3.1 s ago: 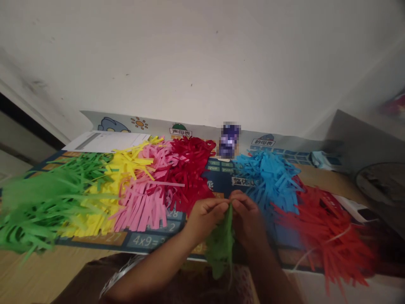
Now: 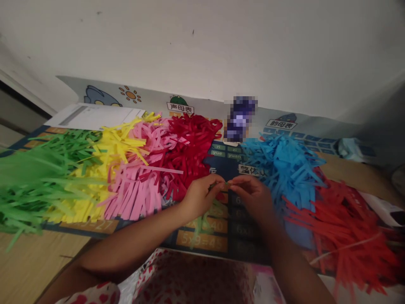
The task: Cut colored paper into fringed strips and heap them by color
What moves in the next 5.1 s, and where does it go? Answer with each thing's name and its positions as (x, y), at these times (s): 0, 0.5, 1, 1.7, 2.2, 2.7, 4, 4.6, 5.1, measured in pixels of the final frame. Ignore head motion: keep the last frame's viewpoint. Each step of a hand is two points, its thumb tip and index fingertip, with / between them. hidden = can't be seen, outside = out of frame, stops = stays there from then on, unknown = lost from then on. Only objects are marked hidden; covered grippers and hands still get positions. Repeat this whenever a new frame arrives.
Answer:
right hand: (231, 186)/(232, 183) (231, 186)/(229, 183) (229, 188)/(226, 185) (231, 187)/(228, 187) (230, 188)/(229, 185) (229, 189)/(227, 187) (233, 184)/(231, 183) (228, 186)/(225, 187) (229, 184)/(226, 187)

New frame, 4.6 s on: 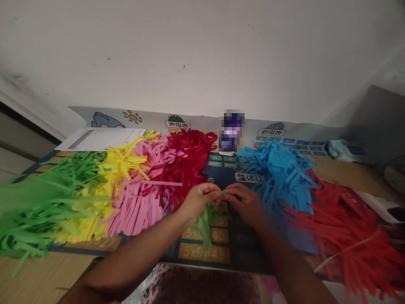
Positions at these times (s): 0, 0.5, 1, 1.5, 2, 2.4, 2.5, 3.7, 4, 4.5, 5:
green fringed paper tassel: (204, 220) (209, 220) (204, 224) (208, 222) (214, 223) (216, 224) (216, 224) (207, 293) (207, 288) (212, 288) (212, 291)
thin white string: (345, 249) (345, 249) (345, 249) (345, 249) (345, 249) (355, 261) (379, 273) (308, 266) (263, 264) (233, 242) (215, 241)
left hand: (224, 193)/(221, 194) (225, 195)/(222, 194) (222, 195)/(219, 194) (223, 198)/(220, 192) (230, 203)/(225, 201) (231, 203)/(225, 199) (233, 205)/(227, 198) (227, 271)/(219, 277) (223, 259)/(219, 248) (223, 248)/(216, 238) (231, 259)/(220, 250)
right hand: (225, 194)/(223, 195) (226, 193)/(224, 195) (224, 194)/(222, 197) (227, 190)/(224, 192) (375, 203)/(366, 209) (397, 233)/(382, 238) outside/(386, 244) (368, 237)/(361, 240) (298, 253)/(291, 247) (242, 253)/(237, 256) (226, 255)/(221, 239)

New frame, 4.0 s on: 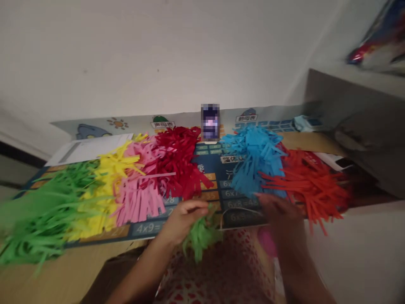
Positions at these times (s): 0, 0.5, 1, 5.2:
thin white string: (239, 209) (218, 204) (206, 209) hidden
left hand: (210, 212)/(208, 210) (209, 205)/(205, 203) (218, 214)/(210, 211) (300, 165)/(297, 167)
right hand: (260, 196)/(258, 195) (224, 207)/(222, 211) (214, 213)/(211, 205) (311, 167)/(309, 168)

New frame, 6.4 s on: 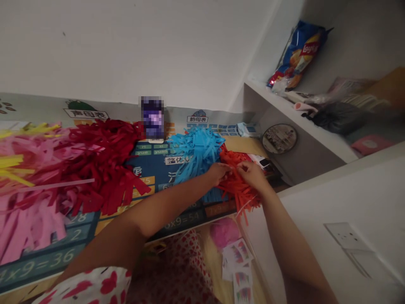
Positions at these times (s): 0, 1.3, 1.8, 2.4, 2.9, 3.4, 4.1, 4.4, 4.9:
orange fringed paper sheet: (236, 173) (278, 137) (157, 160) (124, 208) (139, 197) (162, 203) (143, 200) stops
left hand: (231, 162)/(232, 164) (245, 173)/(245, 176) unknown
right hand: (237, 168)/(237, 170) (293, 107)/(295, 107) (158, 189)/(155, 189) (143, 223)/(137, 224) (106, 245)/(109, 237) unknown

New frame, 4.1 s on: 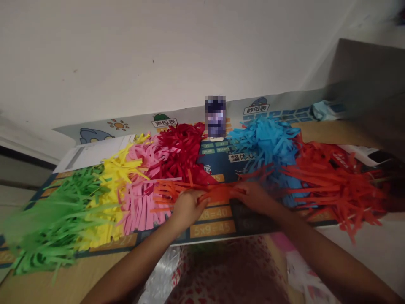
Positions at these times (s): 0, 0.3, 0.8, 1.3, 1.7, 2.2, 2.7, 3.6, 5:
left hand: (208, 198)/(207, 200) (209, 190)/(204, 199) (209, 192)/(206, 196) (209, 192)/(206, 189) (214, 198)/(217, 199) (216, 198)/(213, 193) (209, 195)/(209, 195) (209, 187)/(203, 194) (213, 191)/(213, 190)

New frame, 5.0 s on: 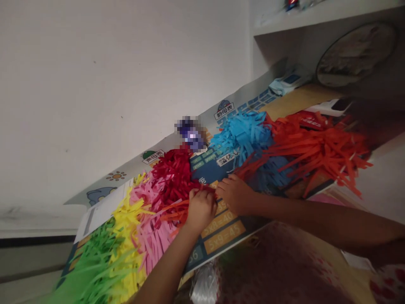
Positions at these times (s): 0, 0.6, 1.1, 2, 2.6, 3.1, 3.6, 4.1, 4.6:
left hand: (213, 200)/(213, 199) (206, 202)/(209, 201) (204, 199)/(205, 201) (207, 199)/(211, 195) (212, 196)/(212, 198) (206, 199)/(207, 200) (205, 197)/(206, 198) (213, 199)/(216, 198) (208, 192)/(210, 195)
right hand: (221, 198)/(220, 196) (228, 186)/(231, 187) (229, 185)/(232, 186) (228, 184)/(230, 186) (220, 191)/(222, 188) (229, 184)/(231, 186) (229, 183)/(231, 184) (221, 191)/(223, 194) (214, 189)/(217, 191)

